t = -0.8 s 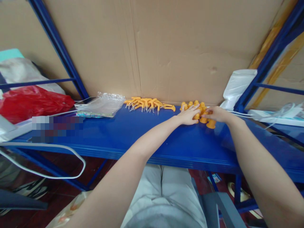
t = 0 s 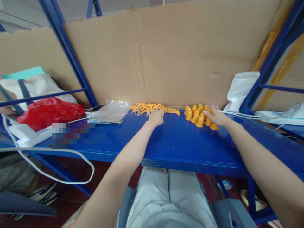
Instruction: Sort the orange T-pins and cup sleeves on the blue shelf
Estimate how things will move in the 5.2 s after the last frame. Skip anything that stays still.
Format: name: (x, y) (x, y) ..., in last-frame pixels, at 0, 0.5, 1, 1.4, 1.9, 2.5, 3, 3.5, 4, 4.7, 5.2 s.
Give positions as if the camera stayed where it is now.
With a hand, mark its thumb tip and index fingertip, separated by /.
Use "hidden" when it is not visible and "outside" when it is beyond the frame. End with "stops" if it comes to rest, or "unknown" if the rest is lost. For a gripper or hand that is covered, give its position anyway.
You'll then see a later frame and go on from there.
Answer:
orange T-pin with metal spiral: hidden hidden hidden (162, 108) (163, 104) (176, 108) (174, 111) (170, 114) (173, 116) (168, 114) (167, 114)
left hand: (161, 116)/(163, 110) (165, 120)/(168, 117) (164, 118)/(167, 118) (164, 116)/(166, 116) (171, 107)/(172, 107) (186, 116)/(185, 116) (179, 115)/(180, 117) (166, 106)/(170, 110) (172, 116)/(170, 113) (168, 115)/(165, 111) (167, 116)/(165, 112)
right hand: (202, 110)/(204, 106) (202, 106)/(202, 101) (189, 112)/(185, 106) (187, 116)/(182, 109) (185, 116)/(180, 108) (183, 116)/(174, 112) (183, 116)/(175, 114) (181, 119)/(174, 117) (186, 117)/(181, 116) (202, 106)/(200, 108) (211, 117)/(214, 117)

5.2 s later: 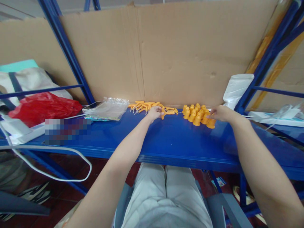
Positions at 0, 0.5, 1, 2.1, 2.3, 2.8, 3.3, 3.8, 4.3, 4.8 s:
orange cup sleeve: (211, 123) (211, 121) (205, 118) (189, 110) (186, 109) (187, 108) (182, 112) (180, 113) stops
right hand: (208, 116)/(210, 117) (207, 126)/(209, 126) (205, 123)/(206, 119) (189, 111)/(190, 106) (186, 110)/(186, 105) (185, 109)/(187, 106) (181, 113)/(182, 109) (179, 110)/(181, 113) (180, 107)/(184, 114) (180, 109)/(184, 118)

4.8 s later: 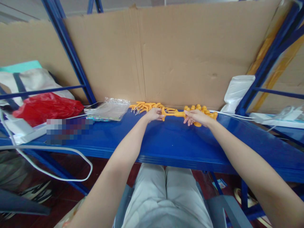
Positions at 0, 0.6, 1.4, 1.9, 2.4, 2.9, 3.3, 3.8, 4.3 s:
right hand: (180, 110)/(185, 119) (182, 111)/(182, 114) (182, 110)/(184, 118) (182, 110)/(181, 114) (182, 108)/(182, 118) (180, 112)/(181, 116) stops

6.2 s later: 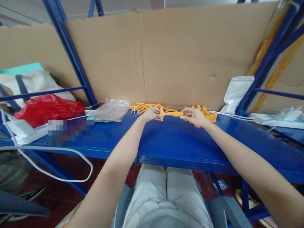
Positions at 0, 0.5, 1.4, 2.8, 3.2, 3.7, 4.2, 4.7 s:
orange T-pin with metal spiral: (164, 114) (165, 113) (164, 114) (163, 114) (175, 120) (179, 116) stops
orange cup sleeve: (178, 114) (179, 113) (179, 115) (174, 118) (178, 127) (182, 123) stops
left hand: (163, 118)/(162, 115) (165, 117)/(164, 114) (164, 118)/(162, 116) (162, 112)/(161, 109) (169, 120)/(171, 114) (166, 120)/(170, 118) (167, 120)/(170, 119) (166, 120)/(170, 116)
right hand: (178, 118)/(181, 113) (178, 115)/(181, 115) (179, 119)/(178, 114) (173, 120)/(179, 124) (172, 124)/(183, 131) (176, 122)/(185, 127) (198, 112)/(199, 114) (193, 126)/(200, 126)

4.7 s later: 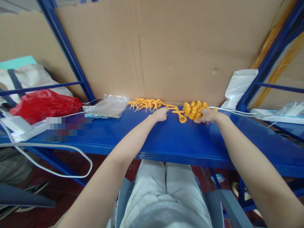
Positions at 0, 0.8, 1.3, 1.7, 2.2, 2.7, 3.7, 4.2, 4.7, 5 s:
orange T-pin with metal spiral: (173, 108) (174, 107) (172, 95) (164, 101) (160, 111) stops
orange cup sleeve: (198, 117) (196, 116) (196, 117) (196, 117) (197, 117) (197, 117) (193, 118) (194, 111) (185, 109) (183, 111)
left hand: (165, 115)/(170, 112) (172, 110)/(176, 110) (172, 104)/(175, 93) (168, 103)/(167, 101) (158, 111)/(157, 103) (159, 113)/(158, 111) stops
right hand: (193, 121)/(199, 122) (192, 122)/(198, 121) (193, 122)/(197, 122) (192, 122)/(197, 123) (192, 122)/(198, 123) (191, 125)/(197, 124) (195, 123)/(197, 121) (193, 115)/(193, 113) (187, 112)/(185, 107) (185, 114)/(184, 108)

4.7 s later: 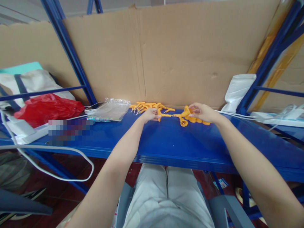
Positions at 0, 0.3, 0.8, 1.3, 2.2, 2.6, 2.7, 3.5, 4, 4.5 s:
orange cup sleeve: (186, 113) (184, 114) (182, 112) stops
right hand: (188, 115)/(186, 110) (186, 117)/(185, 111) (183, 116)/(185, 110) (183, 117)/(184, 111) (182, 117)/(184, 113) (182, 118)/(184, 111) (182, 117)/(184, 110) (182, 114)/(184, 110) (180, 109)/(183, 113) (180, 114)/(183, 111)

